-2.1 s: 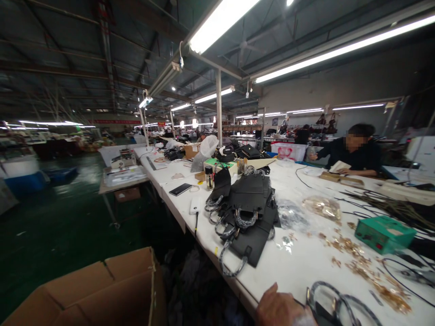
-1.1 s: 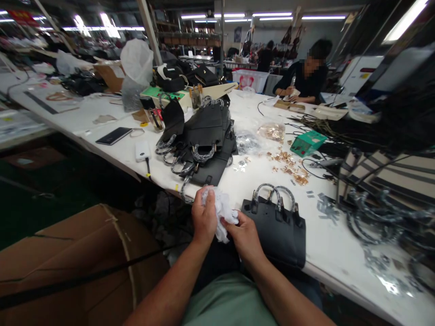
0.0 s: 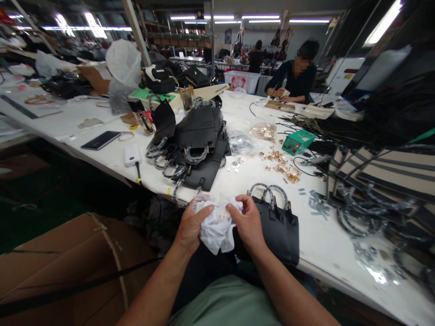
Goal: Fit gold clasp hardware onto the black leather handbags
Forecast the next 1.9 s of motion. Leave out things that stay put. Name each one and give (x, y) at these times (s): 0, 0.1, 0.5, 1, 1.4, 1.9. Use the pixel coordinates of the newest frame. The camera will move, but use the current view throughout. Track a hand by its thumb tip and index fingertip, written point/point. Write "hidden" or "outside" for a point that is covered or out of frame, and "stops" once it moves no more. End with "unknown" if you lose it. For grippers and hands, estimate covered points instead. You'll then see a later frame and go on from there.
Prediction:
crumpled white cloth: (217, 225) (219, 226) (217, 231) (217, 193) (220, 176) (219, 179)
small clear plastic bag: (225, 205) (224, 205) (227, 202) (235, 179) (247, 179) (252, 171)
left hand: (213, 207)/(208, 197) (217, 211)/(215, 199) (212, 209)/(210, 204) (210, 175)/(205, 171) (210, 165)/(205, 161) (209, 168)/(204, 164)
right hand: (229, 207)/(234, 202) (227, 205)/(230, 201) (233, 200)/(236, 194) (235, 196)/(238, 192) (257, 176)/(256, 183) (258, 173)/(258, 178)

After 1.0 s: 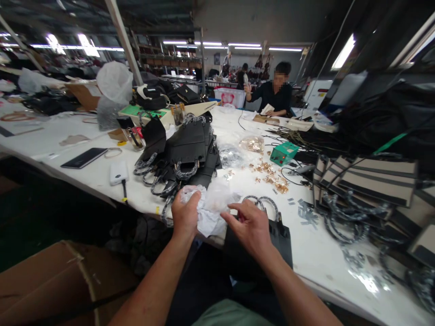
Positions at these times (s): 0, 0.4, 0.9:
crumpled white cloth: (207, 210) (211, 192) (210, 195)
small clear plastic bag: (224, 195) (237, 194) (241, 186)
left hand: (200, 193)/(195, 188) (200, 181)/(195, 178) (199, 184)/(194, 180)
right hand: (225, 213)/(228, 209) (246, 191)/(246, 198) (247, 187)/(248, 193)

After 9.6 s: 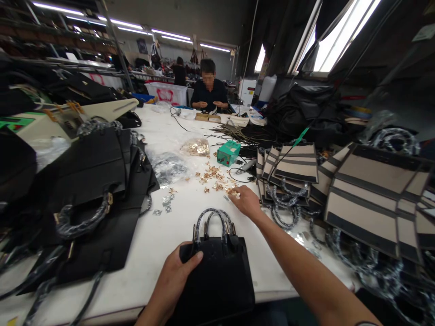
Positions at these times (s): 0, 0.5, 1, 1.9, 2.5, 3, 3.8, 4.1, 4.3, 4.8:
black leather handbag with wrapped handles: (217, 272) (215, 268) (216, 274) (216, 300) (216, 300) (216, 300) (216, 300) (216, 300) (216, 300) (218, 297)
gold metal clasp: hidden (228, 183) (235, 197) (208, 260) (206, 260) (208, 267) (210, 267) (210, 265) (208, 264) (220, 279)
left hand: (203, 250)/(203, 248) (201, 249)/(201, 250) (199, 250)/(199, 245) (207, 266)/(208, 258) (206, 266)/(208, 257) (208, 269)/(211, 264) (210, 271)/(213, 265) (209, 271)/(212, 263) (205, 269)/(210, 257) (202, 275)/(196, 253)
right hand: (232, 195)/(232, 192) (228, 182)/(229, 184) (238, 197)/(238, 198) (214, 255)/(211, 261) (213, 262)/(212, 264) (214, 272)/(214, 274) (216, 266)/(212, 272) (218, 261)/(213, 263) (214, 277)/(209, 258) (221, 285)/(216, 274)

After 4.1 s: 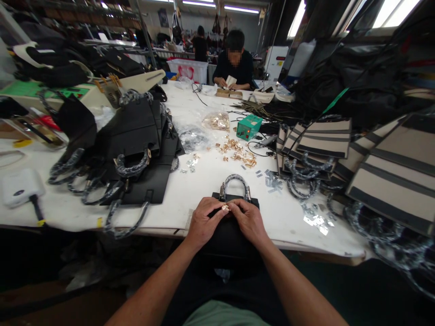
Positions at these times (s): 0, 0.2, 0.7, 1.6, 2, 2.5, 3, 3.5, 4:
black leather handbag with wrapped handles: (228, 232) (228, 232) (230, 234) (233, 223) (229, 225) (230, 225) (229, 224) stops
gold metal clasp: (226, 207) (224, 206) (233, 217) (250, 213) (242, 211) (236, 207) (235, 207) (238, 208) (242, 204)
left hand: (225, 211)/(228, 206) (222, 209)/(226, 201) (219, 216)/(214, 200) (226, 211)/(229, 208) (224, 209)/(227, 207) stops
right hand: (233, 204)/(228, 206) (229, 213)/(225, 201) (234, 221)/(230, 214) (251, 216)/(246, 208) (244, 214)/(240, 208) (240, 212)/(232, 206) (240, 211)/(231, 203) (241, 212)/(236, 211) (243, 208)/(241, 206)

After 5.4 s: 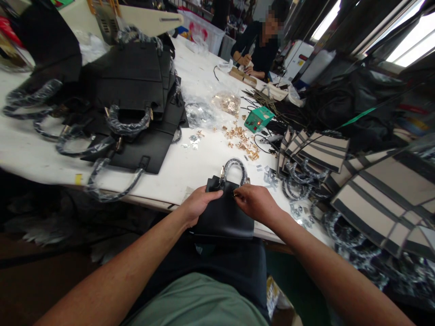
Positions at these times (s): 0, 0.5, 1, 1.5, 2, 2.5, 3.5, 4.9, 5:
black leather handbag with wrapped handles: (224, 208) (224, 209) (226, 210) (226, 210) (225, 210) (225, 211) (223, 209) (229, 220) (228, 221)
left hand: (224, 193)/(226, 191) (225, 194)/(225, 191) (225, 194)/(225, 192) (225, 194)/(225, 192) (225, 195)/(225, 192) (225, 195)/(224, 193) (223, 194)/(224, 192) (231, 203)/(222, 197) (230, 204)/(220, 199)
right hand: (240, 198)/(238, 199) (237, 198)/(238, 200) (235, 199)/(232, 196) (234, 199)/(231, 197) (232, 198)/(230, 199) (235, 199)/(229, 197) (235, 197)/(232, 197) (237, 202)/(234, 201) (235, 204)/(232, 203)

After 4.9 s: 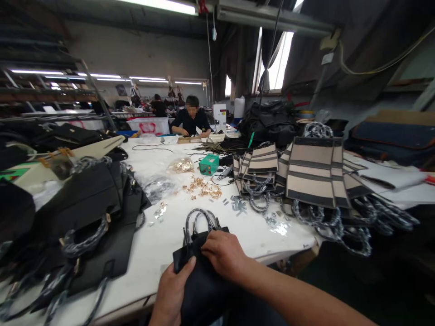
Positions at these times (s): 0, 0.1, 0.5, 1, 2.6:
black leather handbag with wrapped handles: (205, 276) (206, 278) (205, 275) (209, 263) hidden
gold metal clasp: hidden hidden (206, 248) (211, 237) (188, 230)
left hand: (197, 257)/(195, 256) (197, 259)/(193, 259) (196, 256)/(194, 255) (200, 243)/(195, 236) unknown
right hand: (205, 252)/(203, 253) (205, 255)/(202, 256) (207, 267)/(205, 240) (205, 300)/(206, 259) (192, 232)/(194, 232)

